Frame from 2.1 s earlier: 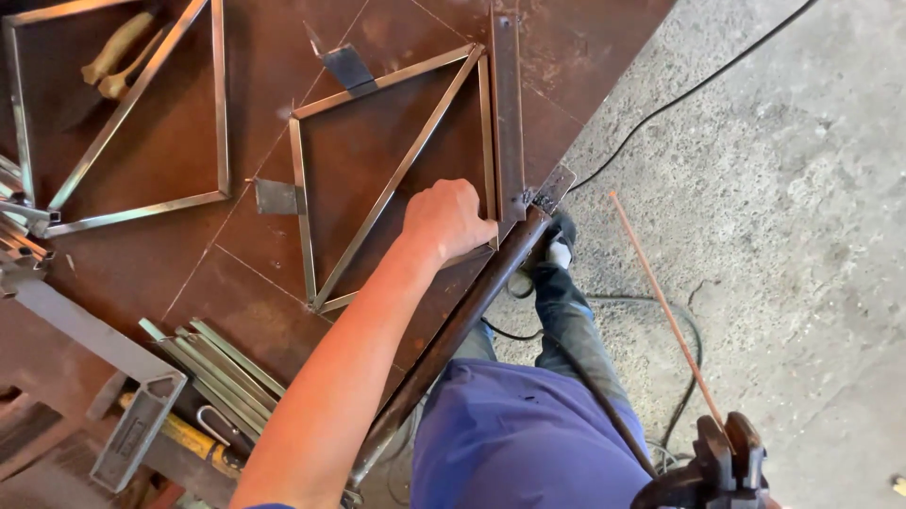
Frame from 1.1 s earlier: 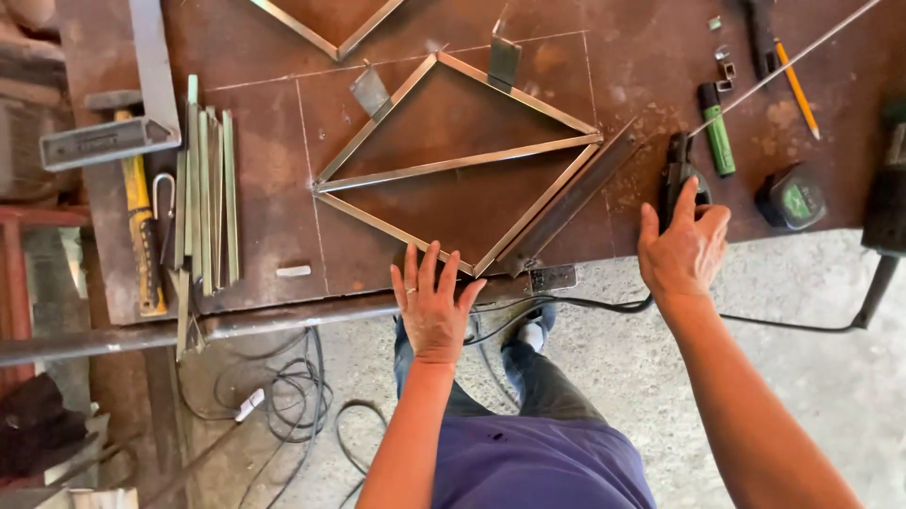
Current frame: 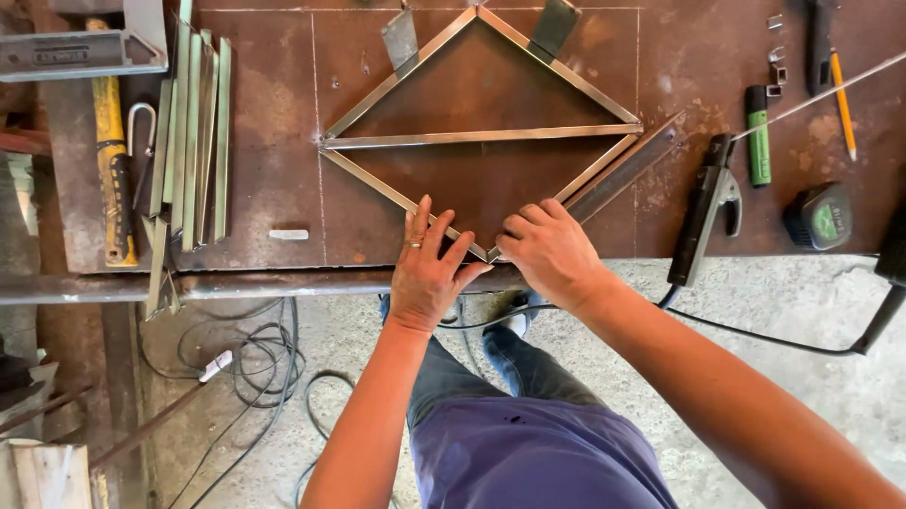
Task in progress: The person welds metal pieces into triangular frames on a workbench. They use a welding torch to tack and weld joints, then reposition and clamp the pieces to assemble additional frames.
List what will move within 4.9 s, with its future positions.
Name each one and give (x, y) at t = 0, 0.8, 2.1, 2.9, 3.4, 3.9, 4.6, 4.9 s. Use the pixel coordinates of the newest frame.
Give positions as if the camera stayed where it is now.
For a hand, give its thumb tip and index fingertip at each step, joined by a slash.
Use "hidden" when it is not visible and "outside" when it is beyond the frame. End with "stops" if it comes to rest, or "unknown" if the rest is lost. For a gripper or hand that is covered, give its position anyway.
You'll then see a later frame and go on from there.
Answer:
diamond-shaped steel tube frame: (478, 137) (477, 137) (465, 141) (470, 155) (472, 141) (480, 151) (442, 172) (453, 178)
left hand: (495, 262)/(472, 232) (488, 261)/(467, 230) (475, 256)/(454, 230) (479, 269)/(477, 252) (471, 269)/(481, 257) (459, 263)/(475, 258) (456, 272)/(496, 272) (455, 263)/(503, 275)
right hand: (499, 243)/(508, 245) (489, 239)/(508, 243) (508, 238)/(514, 224) (493, 228)/(508, 231) (559, 235)/(576, 230) (642, 261)/(676, 257) (465, 277)/(454, 294) (469, 270)/(458, 281)

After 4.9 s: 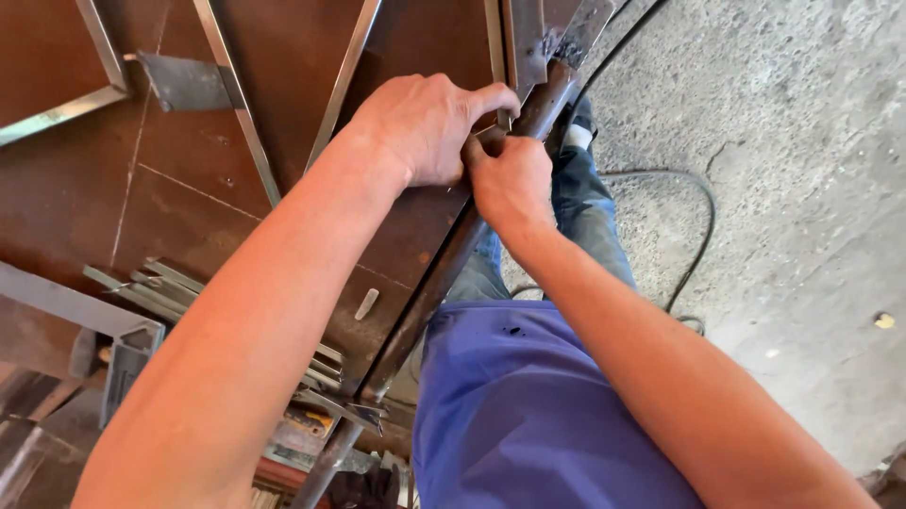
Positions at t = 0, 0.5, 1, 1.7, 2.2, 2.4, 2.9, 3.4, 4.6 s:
diamond-shaped steel tube frame: (347, 71) (363, 7) outside (374, 41) (371, 24) (358, 32) (348, 37) (355, 49) (340, 35)
left hand: (449, 154)/(508, 109) (446, 155)/(498, 107) (453, 144)/(494, 94) (497, 66)/outside (498, 145)/(479, 105) (504, 141)/(482, 110) (473, 114)/(450, 133) (473, 118)/(446, 141) (469, 57)/outside
right hand: (469, 140)/(471, 160) (481, 138)/(486, 154) (486, 125)/(486, 128) (497, 138)/(500, 130) (505, 146)/(505, 124) (495, 144)/(490, 124) (470, 117)/(482, 136) (466, 114)/(477, 134) (478, 106)/(483, 115)

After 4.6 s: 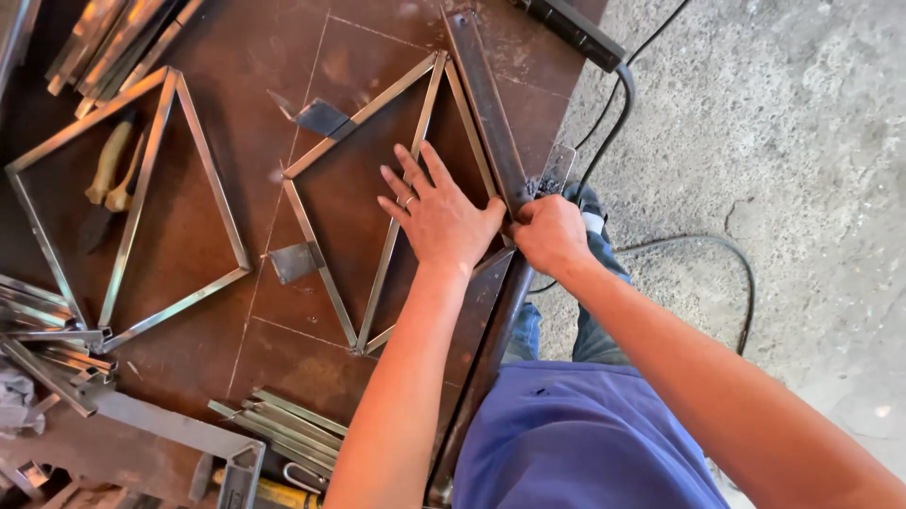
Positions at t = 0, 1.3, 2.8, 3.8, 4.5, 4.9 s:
hook-shaped metal clamp: (304, 476) (304, 476) (304, 476) outside (478, 194) (454, 182)
diamond-shaped steel tube frame: (401, 202) (403, 207) (380, 191) stops
left hand: (493, 205)/(422, 142) (491, 222)/(432, 160) outside outside (469, 213)/(455, 175) (436, 182)/(455, 142)
right hand: (512, 226)/(518, 229) (510, 230)/(513, 241) (480, 314)/(491, 302) (489, 257)/(502, 250) (483, 245)/(488, 242) (478, 244)/(485, 242)

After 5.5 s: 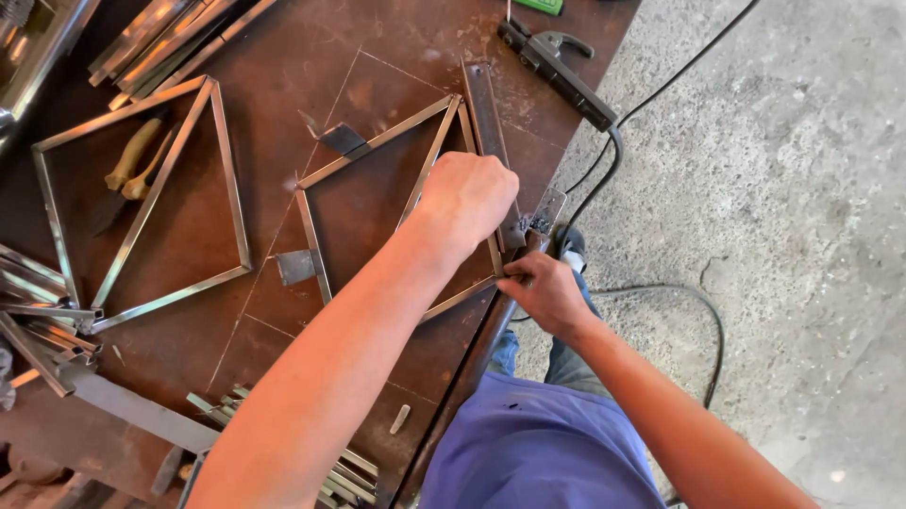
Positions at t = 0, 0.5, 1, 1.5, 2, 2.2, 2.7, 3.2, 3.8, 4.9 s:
left hand: (479, 193)/(482, 205) (479, 194)/(484, 209) (482, 207)/(486, 217) (525, 195)/(531, 211) (524, 200)/(528, 215) (528, 200)/(528, 210) (521, 187)/(525, 203) (518, 198)/(520, 212) (517, 205)/(519, 222) (515, 201)/(515, 212)
right hand: (499, 287)/(504, 273) (479, 278)/(509, 272) (496, 277)/(514, 271) (503, 270)/(515, 273) (501, 274)/(514, 274) (499, 273)/(513, 273) (489, 281)/(517, 277) (484, 284)/(492, 310) (483, 288)/(482, 310) (509, 290)/(515, 296)

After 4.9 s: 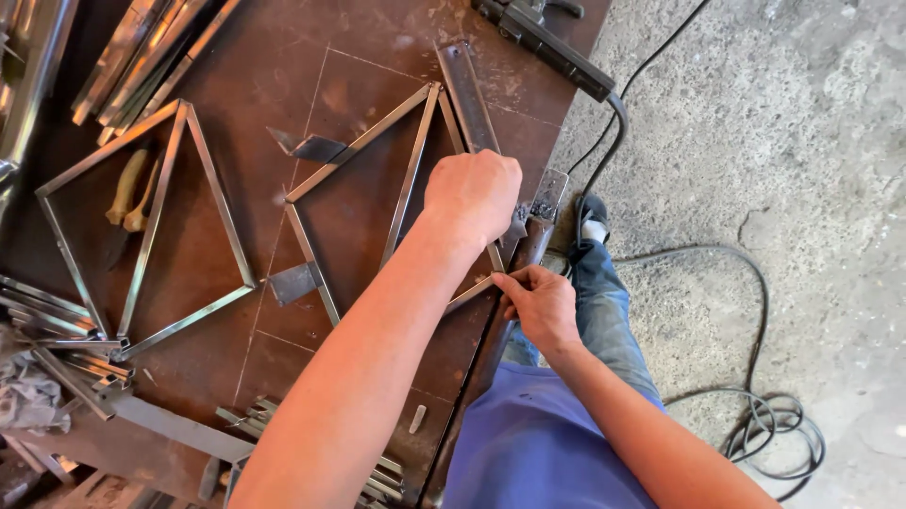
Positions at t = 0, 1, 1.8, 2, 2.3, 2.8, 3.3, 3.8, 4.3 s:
hook-shaped metal clamp: hidden (494, 205) (499, 257) hidden hidden hidden hidden hidden hidden
left hand: (491, 190)/(493, 202) (477, 240)/(460, 207) (497, 261)/(488, 224) (494, 261)/(486, 225) (492, 264)/(486, 229) (488, 264)/(488, 226) (483, 257)/(483, 223) (476, 236)/(478, 210) (480, 240)/(482, 235)
right hand: (498, 278)/(506, 282) (494, 257)/(520, 221) (503, 263)/(526, 265) (507, 278)/(517, 276) (493, 261)/(519, 270) (485, 234)/(504, 236) (484, 246)/(493, 242) (484, 222)/(488, 213) (475, 222)/(466, 166)

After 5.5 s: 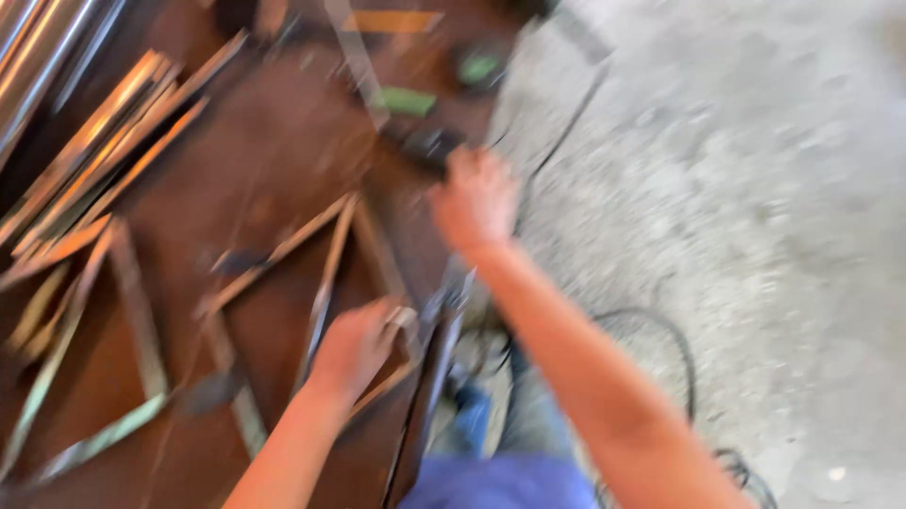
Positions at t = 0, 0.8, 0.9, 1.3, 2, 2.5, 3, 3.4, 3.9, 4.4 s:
black electrode holder with welding rod: (442, 150) (602, 405) (607, 449) (590, 476) (590, 473) (574, 494) (567, 496) (561, 494) (572, 497) (596, 460)
hook-shaped metal clamp: (401, 318) (410, 276) (404, 280) (393, 269) (397, 278) (404, 281) (414, 278) (413, 279) (413, 281) (394, 298)
left hand: (394, 335)/(398, 313) (405, 288)/(410, 277) (402, 288)/(403, 282) (395, 283)/(397, 279) (401, 284)/(397, 282) (402, 288)/(403, 284) (411, 285)/(410, 284) (413, 285)/(416, 287) (411, 288)/(409, 287) (393, 301)/(394, 296)
right hand: (435, 201)/(453, 173) (599, 442)/(604, 401) (615, 482)/(616, 442) outside/(606, 487) outside/(608, 478) outside/(589, 486) outside/(584, 489) outside/(572, 496) outside/(589, 493) (600, 492)/(598, 474)

